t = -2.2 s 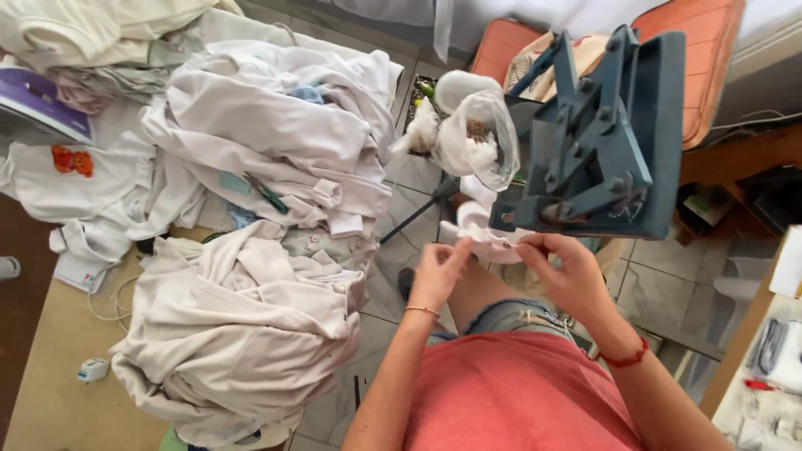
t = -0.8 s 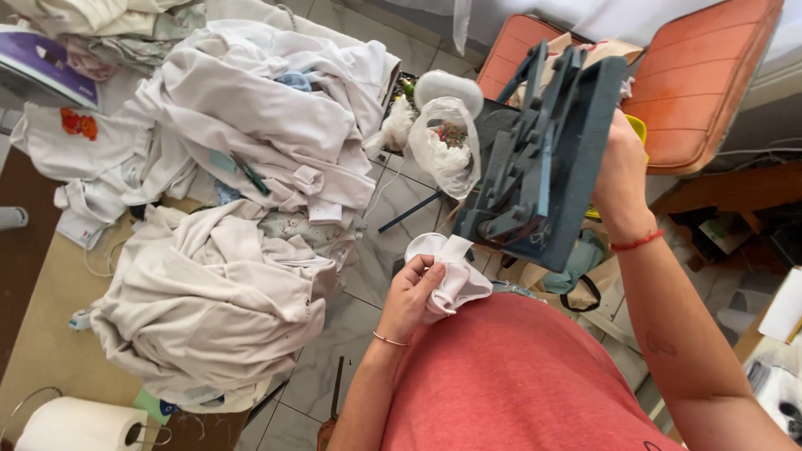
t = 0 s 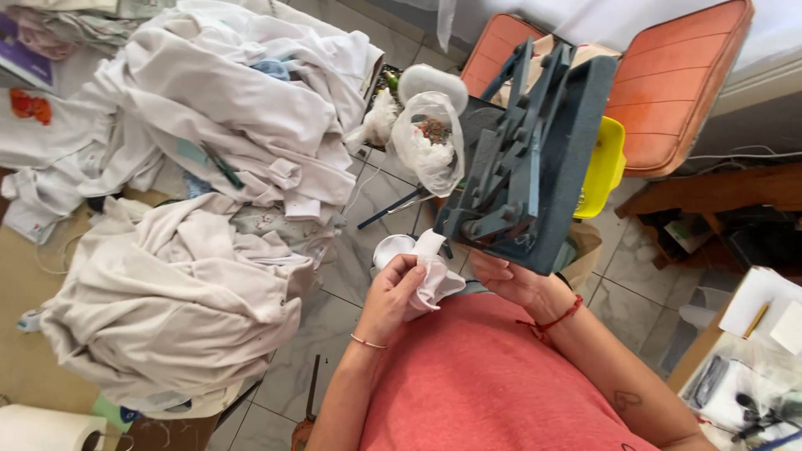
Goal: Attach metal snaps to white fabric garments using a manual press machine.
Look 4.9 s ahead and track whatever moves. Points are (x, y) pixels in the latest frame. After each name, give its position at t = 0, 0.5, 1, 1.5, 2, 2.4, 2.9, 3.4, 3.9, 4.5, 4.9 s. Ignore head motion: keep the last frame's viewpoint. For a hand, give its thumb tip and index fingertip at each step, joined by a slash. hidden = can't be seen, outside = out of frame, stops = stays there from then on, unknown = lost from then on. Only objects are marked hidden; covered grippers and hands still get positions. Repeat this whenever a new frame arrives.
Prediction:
small white garment with blue patch: (426, 271) (431, 269) (424, 272) (424, 269) (427, 275) (441, 261) (441, 259) (436, 242) (429, 251) (398, 341) (408, 321)
left hand: (419, 266)/(426, 262) (428, 261)/(432, 258) (427, 263)/(432, 262) (431, 259)/(435, 257) (440, 266)/(445, 266) (434, 245)/(436, 244) (431, 228)/(430, 231) (430, 221)/(430, 226) (428, 225)/(431, 224) (399, 303)/(397, 298) (429, 344)/(432, 339)
right hand: (484, 236)/(492, 244) (562, 192)/(567, 190) (549, 191)/(565, 200) (443, 220)/(448, 222) (454, 257)/(441, 253) (463, 241)/(453, 231) (458, 223)/(457, 214) (485, 227)/(473, 213) (465, 242)/(459, 224) (436, 340)/(437, 327) (441, 356)/(441, 347)

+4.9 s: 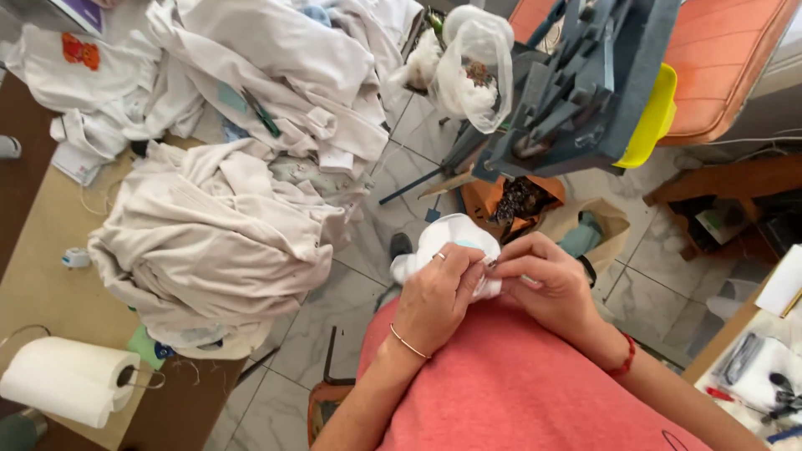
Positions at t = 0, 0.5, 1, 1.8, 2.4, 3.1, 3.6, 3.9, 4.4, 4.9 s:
small white garment with blue patch: (456, 248) (470, 252) (515, 247) (509, 310) (494, 306) (429, 277) (385, 301) (468, 377) (484, 320) (441, 222)
left hand: (479, 268)/(480, 264) (506, 278)/(503, 275) (525, 278)/(510, 273) (440, 295)/(418, 313) (453, 286)/(444, 291) (303, 298)/(300, 290) (292, 371)/(315, 375) (449, 320)/(432, 267) (475, 289)/(501, 289) (442, 245)/(437, 226)
right hand: (488, 285)/(489, 274) (507, 275)/(508, 264) (546, 262)/(528, 260) (525, 286)/(555, 297) (524, 258)/(528, 256) (536, 241)/(539, 234) (573, 302)/(536, 334) (481, 320)/(480, 301) (494, 294)/(550, 265) (600, 84)/(606, 98)

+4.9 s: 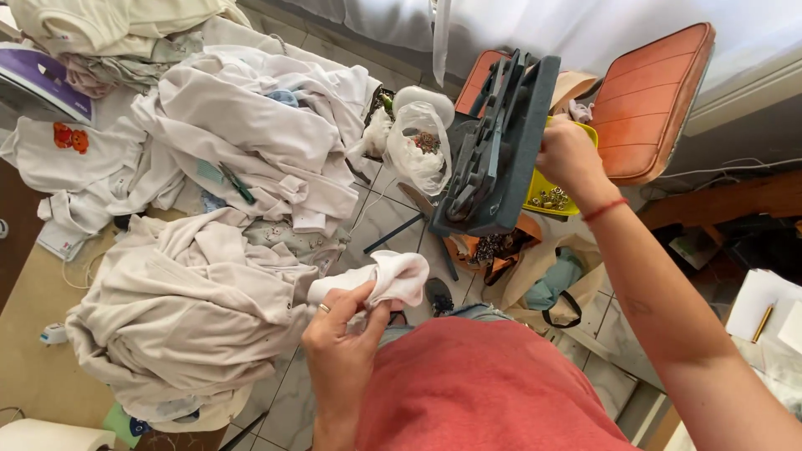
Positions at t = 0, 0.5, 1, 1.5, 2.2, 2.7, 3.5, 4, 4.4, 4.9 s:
small white garment with blue patch: (382, 281) (408, 288) (407, 290) (415, 292) (422, 286) (424, 284) (418, 288) (413, 287) (407, 286) (423, 290)
left hand: (386, 301)/(378, 284) (395, 304)/(388, 285) (404, 305)/(391, 287) (406, 308)/(402, 290) (415, 301)/(410, 283) (416, 302)/(410, 284) (412, 301)/(406, 284) (414, 300)/(403, 285) stops
right hand: (526, 145)/(533, 156) (507, 160)/(512, 166) (496, 171)/(498, 176) (485, 165)/(482, 167) (448, 221)/(440, 215) (540, 187)/(544, 188) (511, 197)/(524, 200) (444, 221)/(449, 217) (453, 231)/(452, 221) (456, 267)/(440, 278)

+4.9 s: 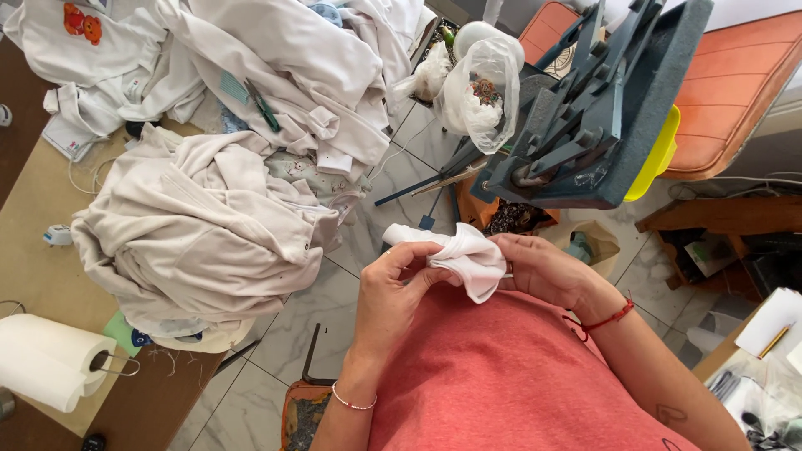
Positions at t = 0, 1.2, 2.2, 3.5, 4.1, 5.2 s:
small white garment with blue patch: (464, 258) (463, 281) (472, 250) (467, 239) (480, 215) (441, 176)
left hand: (454, 269)/(445, 252) (435, 315)/(435, 302) (503, 285)/(501, 278) (506, 278)/(494, 270) (478, 202)/(475, 204) (477, 176)/(470, 179)
right hand: (499, 240)/(477, 248) (570, 278)/(578, 269) (519, 281)/(518, 271) (506, 275)/(494, 268) (519, 219)/(509, 216) (526, 221)/(512, 200)

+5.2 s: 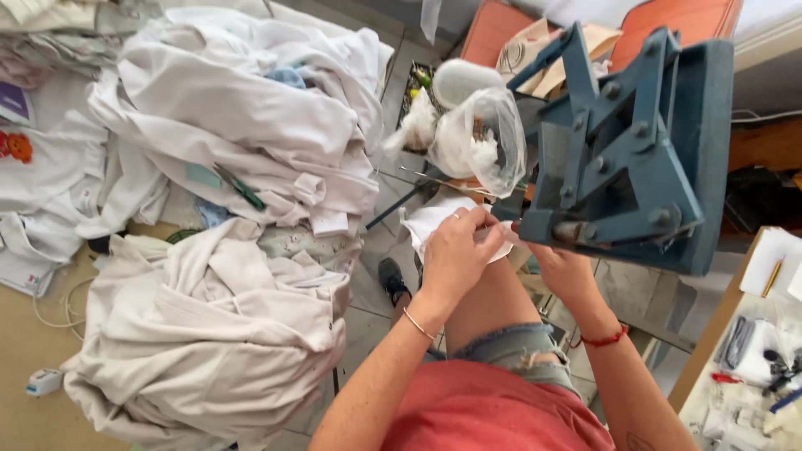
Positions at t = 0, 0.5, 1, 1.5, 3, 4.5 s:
small white garment with blue patch: (454, 225) (488, 252) (484, 255) (465, 309) (487, 318) (485, 313)
left hand: (503, 230)/(493, 231) (500, 238)/(494, 238) (514, 266)/(507, 259) (548, 306)/(540, 299) (553, 316)/(551, 311) (553, 308)/(552, 306)
right hand: (544, 245)/(524, 227) (525, 233)/(518, 219) (537, 265)/(537, 261) (606, 195)/(612, 196) (569, 137)/(579, 112) (593, 186)/(603, 186)

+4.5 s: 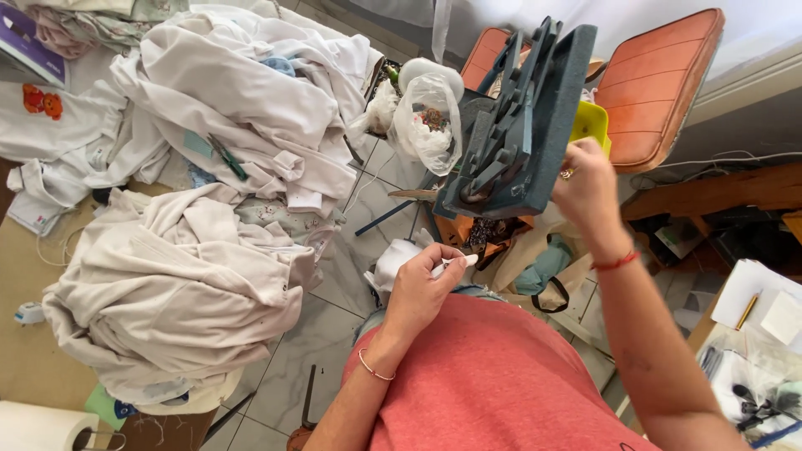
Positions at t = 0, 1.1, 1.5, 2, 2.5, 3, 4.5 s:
small white garment with blue patch: (403, 263) (403, 261) (400, 259) (390, 259) (383, 263) (402, 252) (391, 202)
left hand: (464, 263)/(466, 264) (459, 259)/(461, 264) (457, 258)/(457, 266) (451, 257)/(453, 256) (446, 257)/(448, 256) (449, 239)/(451, 239) (431, 198)/(430, 203)
right hand: (535, 174)/(543, 174) (571, 168)/(572, 167) (568, 164)/(575, 166) (490, 183)/(497, 188) (455, 198)/(455, 195) (464, 235)/(459, 236) (481, 201)/(474, 178)

